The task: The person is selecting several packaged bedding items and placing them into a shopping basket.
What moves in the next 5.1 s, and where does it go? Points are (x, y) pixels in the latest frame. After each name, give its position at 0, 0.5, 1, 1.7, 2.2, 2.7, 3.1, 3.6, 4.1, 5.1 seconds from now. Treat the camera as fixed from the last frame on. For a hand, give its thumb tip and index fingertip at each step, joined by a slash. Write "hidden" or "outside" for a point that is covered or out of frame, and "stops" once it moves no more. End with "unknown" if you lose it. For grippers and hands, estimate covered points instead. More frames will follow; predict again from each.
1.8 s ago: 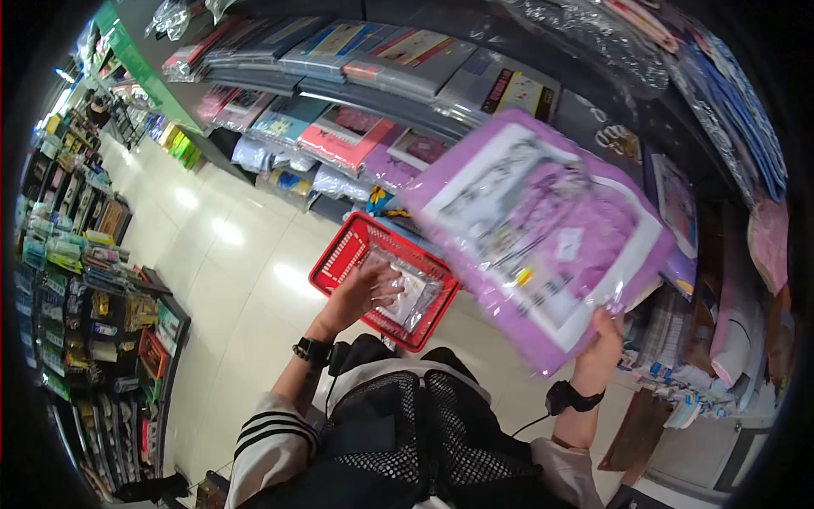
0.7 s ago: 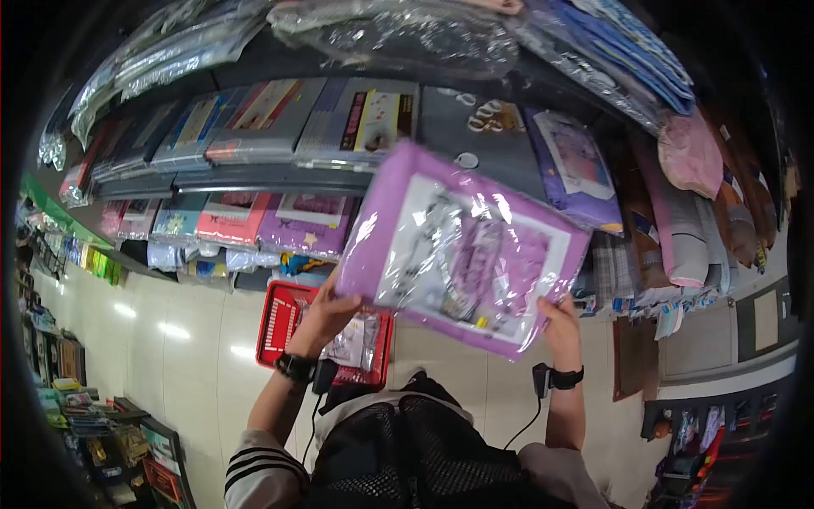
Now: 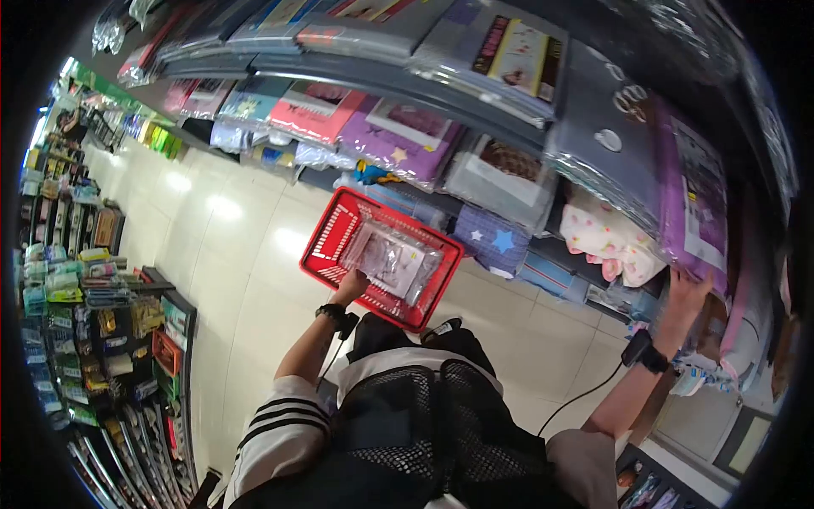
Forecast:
grey checked bedding package: (394, 262) (394, 262) (394, 260) (396, 262) (392, 257) (348, 234) (381, 279) (417, 304) (439, 263) (493, 205)
left hand: (367, 281)/(362, 283) (352, 263)/(345, 258) (367, 265)/(340, 252) (359, 266)/(345, 261) (360, 257)/(359, 256) (339, 279)/(343, 274) (314, 310)/(307, 301) (333, 311)/(326, 307) (404, 287)/(406, 271) (439, 236)/(441, 239)
right hand: (710, 268)/(699, 253) (520, 357)/(517, 356) (479, 440)/(482, 437) (473, 421)/(476, 419) (465, 379)/(467, 374) (430, 301)/(435, 284) (445, 265)/(458, 242) (474, 295)/(476, 280) (489, 290)/(490, 289) (520, 260)/(528, 254)

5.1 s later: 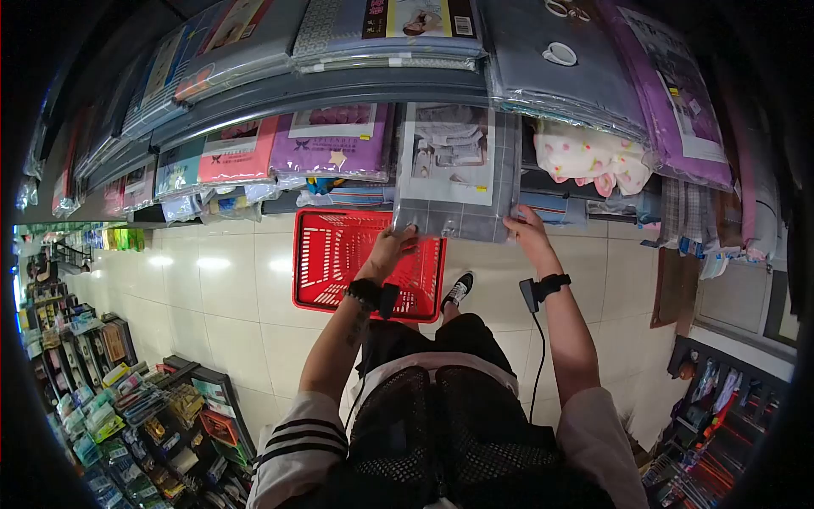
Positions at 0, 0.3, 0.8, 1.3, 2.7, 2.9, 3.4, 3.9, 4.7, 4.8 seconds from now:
magenta-purple bedding package: (672, 95) (672, 95) (672, 95) (672, 95) (672, 95) (672, 95) (672, 95) (674, 88) (685, 101) (679, 114)
grey checked bedding package: (455, 169) (454, 179) (433, 216) (445, 295) (464, 138) (463, 143) (458, 137) stops
left hand: (412, 225)/(415, 226) (408, 245)/(411, 245) (403, 275)/(403, 265) (415, 319)/(431, 301) (415, 152)/(416, 149) (411, 155)/(401, 153) (371, 236)/(380, 249) (328, 288)/(338, 303) (345, 271)/(347, 281) (346, 280)/(350, 287)
right hand: (507, 215)/(513, 203) (497, 240)/(499, 227) (493, 280)/(501, 251) (512, 281)/(507, 266) (523, 144)/(527, 133) (506, 174)/(519, 162) (618, 189)/(604, 206) (700, 151)/(687, 148) (724, 184)/(719, 170) (724, 204)/(716, 184)

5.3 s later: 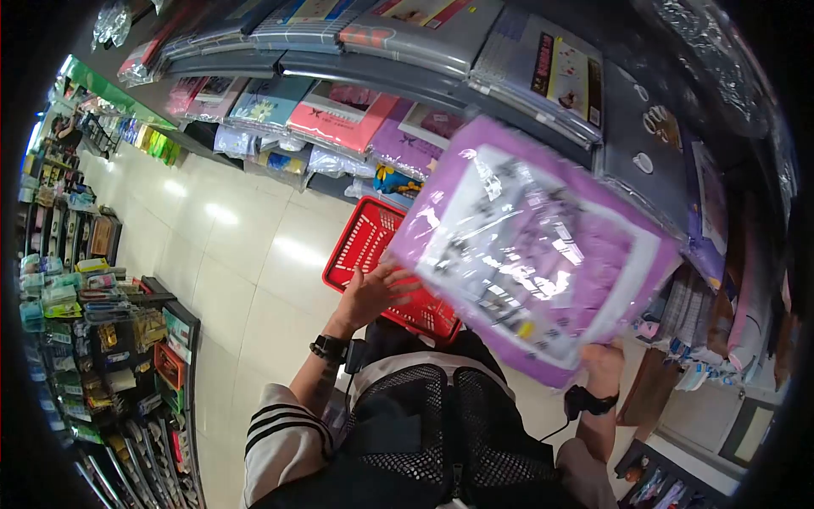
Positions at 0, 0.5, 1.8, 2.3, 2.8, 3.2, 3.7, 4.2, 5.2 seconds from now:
magenta-purple bedding package: (528, 252) (410, 293) (415, 273) (415, 273) (415, 273) (415, 273) (415, 273) (415, 273) hidden
lavender bedding package: (707, 210) (707, 210) (707, 210) (707, 210) (707, 212) (721, 215) (719, 214) (627, 207) (421, 278)
left hand: (359, 266)/(404, 263) (354, 299)/(350, 289) (364, 308)/(360, 292) (361, 318)/(350, 313) (363, 321)/(357, 322) (362, 325)/(359, 328) (366, 332)/(363, 334) (383, 298)/(387, 295) (353, 278)/(343, 270)
right hand: (581, 349)/(585, 333) (455, 312)/(450, 302) (651, 286)/(642, 280) (715, 261)/(698, 268) (718, 258)/(704, 263) (741, 256)/(735, 252) (725, 251)/(733, 248) (667, 314)/(672, 298) (458, 303)/(454, 287)

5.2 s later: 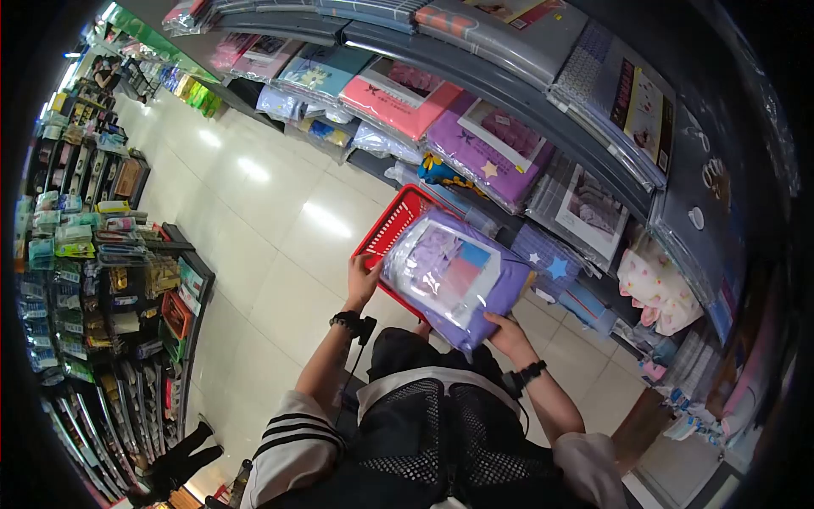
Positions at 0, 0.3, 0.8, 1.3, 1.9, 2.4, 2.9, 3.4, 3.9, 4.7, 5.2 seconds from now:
lavender bedding package: (452, 277) (446, 269) (438, 267) (425, 250) stops
blue bedding package with red stripe: (746, 313) (746, 313) (746, 313) (746, 313) (751, 303) (738, 349) (730, 402) (677, 454) (478, 326) (443, 262) (434, 278)
left hand: (385, 268)/(375, 258) (362, 306)/(358, 306) (350, 342)/(349, 343) (393, 296)/(385, 295) (391, 287)/(385, 295) (392, 314)/(388, 309) (396, 295)/(396, 301) (390, 297)/(395, 297) (351, 336)/(355, 335) (333, 365)/(344, 365) (335, 362)/(342, 355)
right hand: (487, 314)/(485, 297) (468, 300)/(484, 295) (464, 302)/(469, 302) (623, 311)/(607, 322) (724, 312)/(712, 319) (711, 371)/(714, 364) (701, 411)/(707, 405) (665, 451)/(679, 432) (507, 330)/(510, 300) (461, 291)/(470, 286) (456, 302)/(454, 290)

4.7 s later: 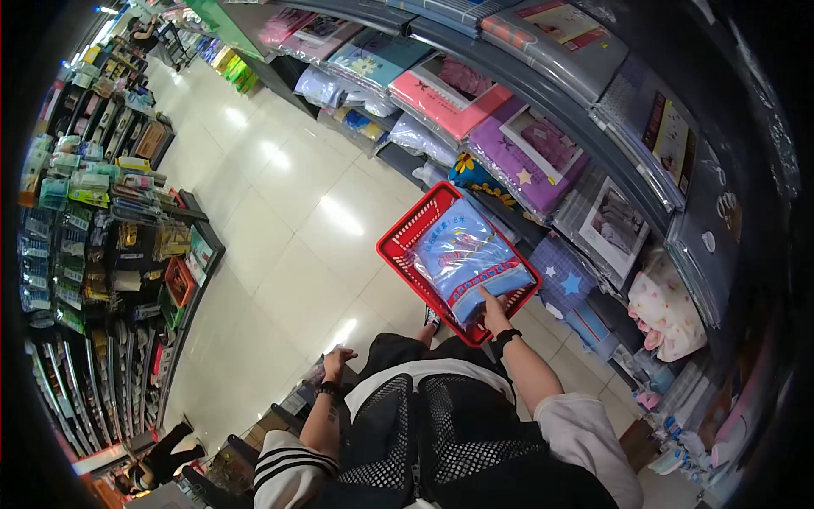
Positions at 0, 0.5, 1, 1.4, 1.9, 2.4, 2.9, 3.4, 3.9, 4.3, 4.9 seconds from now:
grey curtain package with white rings: (707, 235) (707, 235) (707, 235) (707, 235) (707, 235) (707, 235) (707, 235) (707, 235) (707, 235) (710, 236) (717, 282)
left hand: (340, 349)/(351, 351) (342, 347)/(351, 342) (350, 354)/(356, 346) (356, 357)/(362, 352) (368, 315)/(377, 306) outside (463, 462)/(584, 456) (367, 338)/(366, 330) (413, 272)/(407, 275) (416, 292)/(416, 290) (387, 313)/(391, 313)
right hand: (479, 291)/(488, 288) (480, 297)/(479, 286) (471, 271)/(467, 268) (467, 264)/(465, 260) (476, 294)/(482, 290) (492, 298)/(499, 282) (475, 311)/(470, 293) (523, 316)/(525, 328) (624, 338)/(619, 340) (720, 303)/(707, 301) (726, 349)/(723, 350)

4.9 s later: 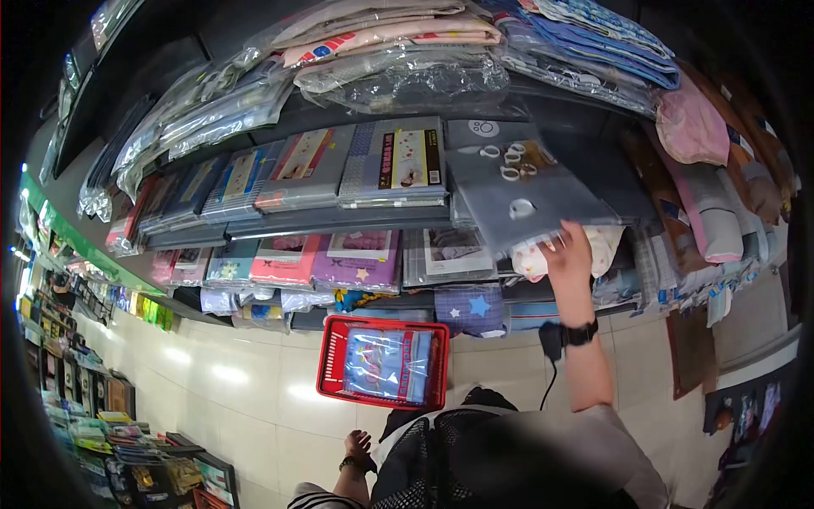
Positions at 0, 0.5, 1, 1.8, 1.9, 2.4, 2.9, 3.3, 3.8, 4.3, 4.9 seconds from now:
grey curtain package with white rings: (528, 193) (541, 241) (479, 340) (384, 361) (383, 363) (383, 363) (385, 359) (381, 361) (345, 363) hidden hidden
grey curtain package with rings and round logo: (490, 132) (490, 132) (490, 132) (490, 132) (490, 132) (490, 132) (479, 187) (500, 199) (495, 326) (368, 360) (375, 362)
left hand: (355, 430)/(361, 429) (372, 383)/(379, 381) (390, 367)/(404, 360) (341, 425)/(343, 426) (349, 435)/(351, 436) (383, 395)/(374, 381) (408, 389)/(390, 372) (399, 382)/(388, 376) (376, 384)/(389, 376) (327, 422)/(336, 423) (358, 469)/(363, 470)
right hand: (562, 223)/(564, 226) (566, 293)/(574, 278) (543, 367)/(540, 339) (424, 371)/(430, 356) (427, 366)/(430, 355) (510, 217)/(504, 227) (523, 218)/(522, 223) (558, 263)/(553, 260) (571, 366)/(564, 341) (417, 364)/(412, 350) (420, 360)/(423, 360)

